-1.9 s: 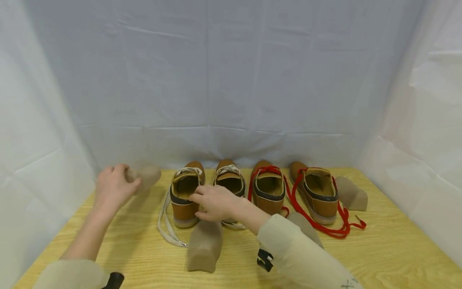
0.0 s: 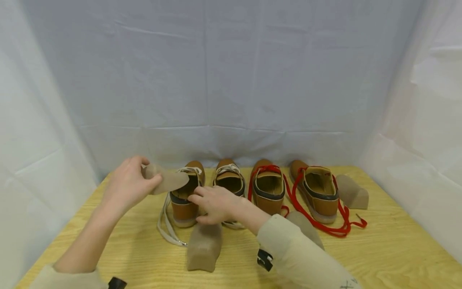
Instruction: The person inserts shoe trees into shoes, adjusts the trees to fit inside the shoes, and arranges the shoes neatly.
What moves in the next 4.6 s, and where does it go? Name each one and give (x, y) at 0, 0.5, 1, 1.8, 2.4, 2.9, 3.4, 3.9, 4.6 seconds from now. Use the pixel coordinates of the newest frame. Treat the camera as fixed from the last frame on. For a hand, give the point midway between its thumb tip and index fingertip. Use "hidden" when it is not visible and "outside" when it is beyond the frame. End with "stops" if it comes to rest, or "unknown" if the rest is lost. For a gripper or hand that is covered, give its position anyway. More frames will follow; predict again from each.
tan cardboard shoe tree: (165, 180) (171, 183) (178, 184) (182, 184) (185, 183) (185, 183) (187, 183) (189, 182) (192, 183)
left hand: (150, 169) (157, 173) (166, 174) (173, 178) (175, 177) (176, 179) (180, 180) (182, 178) (185, 178)

